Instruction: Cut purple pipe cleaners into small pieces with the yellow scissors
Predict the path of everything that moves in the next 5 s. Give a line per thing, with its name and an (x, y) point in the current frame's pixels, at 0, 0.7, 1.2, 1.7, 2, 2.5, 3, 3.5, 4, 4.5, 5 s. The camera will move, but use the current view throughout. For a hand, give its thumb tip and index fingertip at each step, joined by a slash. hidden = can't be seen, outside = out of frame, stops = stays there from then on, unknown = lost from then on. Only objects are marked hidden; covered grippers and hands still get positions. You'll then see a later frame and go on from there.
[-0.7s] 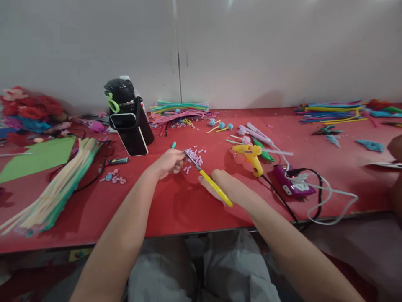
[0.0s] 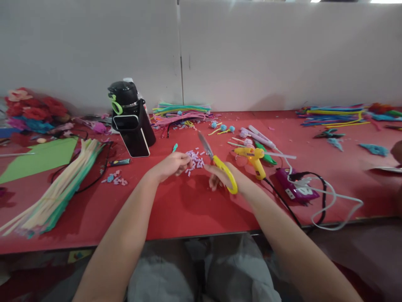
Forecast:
yellow-handled scissors: (215, 159) (209, 152) (204, 153) (214, 146) (214, 146) (198, 162) (197, 164) (207, 173) stops
bunch of short purple pipe cleaners: hidden hidden hidden hidden (185, 146) (170, 132) (177, 137) (190, 150) (190, 153) stops
left hand: (192, 158)/(190, 167) (195, 165)/(193, 172) (194, 169)/(193, 174) (195, 162)/(193, 169) (185, 148)/(183, 155) (169, 137)/(171, 144) (177, 140)/(174, 150) (191, 152)/(183, 160) (193, 154)/(184, 159) stops
right hand: (202, 165)/(211, 182) (193, 164)/(201, 163) (193, 167)/(200, 162) (197, 158)/(205, 155) (198, 150)/(208, 160) (190, 168)/(208, 173) (189, 169)/(205, 177) (204, 180)/(215, 192) (201, 178)/(214, 192) (197, 178)/(214, 193) (194, 178)/(213, 193)

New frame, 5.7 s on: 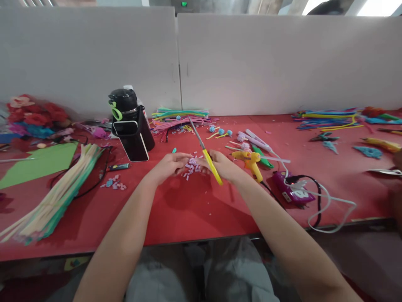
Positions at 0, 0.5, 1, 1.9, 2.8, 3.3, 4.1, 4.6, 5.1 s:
yellow-handled scissors: (205, 151) (207, 151) (208, 150) (198, 169) (205, 178) (204, 176) (207, 171) (213, 149) (209, 152)
bunch of short purple pipe cleaners: hidden hidden (192, 160) (174, 142) (188, 155) (188, 156) hidden hidden hidden
left hand: (190, 163)/(192, 160) (197, 164)/(197, 156) (190, 165)/(189, 170) (172, 144)/(175, 151) (188, 156)/(184, 167) (188, 156)/(184, 165) (184, 157)/(185, 164) (189, 168)/(190, 157) (172, 142)/(175, 147)
right hand: (191, 161)/(202, 166) (189, 163)/(199, 162) (191, 161)/(201, 158) (188, 176)/(207, 183) (196, 181)/(211, 195) (200, 182)/(209, 194) (197, 174)/(216, 192) (202, 151)/(213, 168) (205, 159)/(215, 163)

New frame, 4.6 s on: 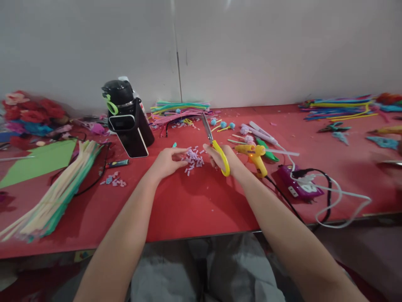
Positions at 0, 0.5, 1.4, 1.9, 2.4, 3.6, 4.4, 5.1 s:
yellow-handled scissors: (214, 143) (210, 146) (222, 175) (219, 174) (210, 153) (215, 174) stops
left hand: (189, 163)/(191, 152) (171, 136)/(174, 141) (143, 190)/(145, 169) (142, 215)/(153, 191) (191, 176)/(187, 176) (177, 157)/(174, 168) (180, 153)/(178, 166) (181, 154)/(179, 167)
right hand: (202, 145)/(214, 163) (206, 154)/(216, 158) (225, 183)/(235, 186) (216, 182)/(227, 181) (202, 161)/(215, 162) (211, 183)/(220, 176) (212, 181)/(225, 176) (211, 180)/(224, 177)

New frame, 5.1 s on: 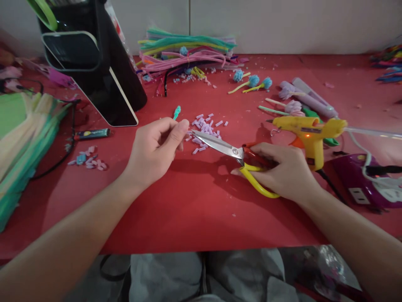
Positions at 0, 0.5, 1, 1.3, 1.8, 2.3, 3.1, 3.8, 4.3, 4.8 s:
right hand: (233, 169)/(249, 162) (237, 167)/(251, 163) (235, 167)/(254, 165) (233, 171)/(252, 164) (231, 170)/(251, 165) (233, 172)/(254, 166) stops

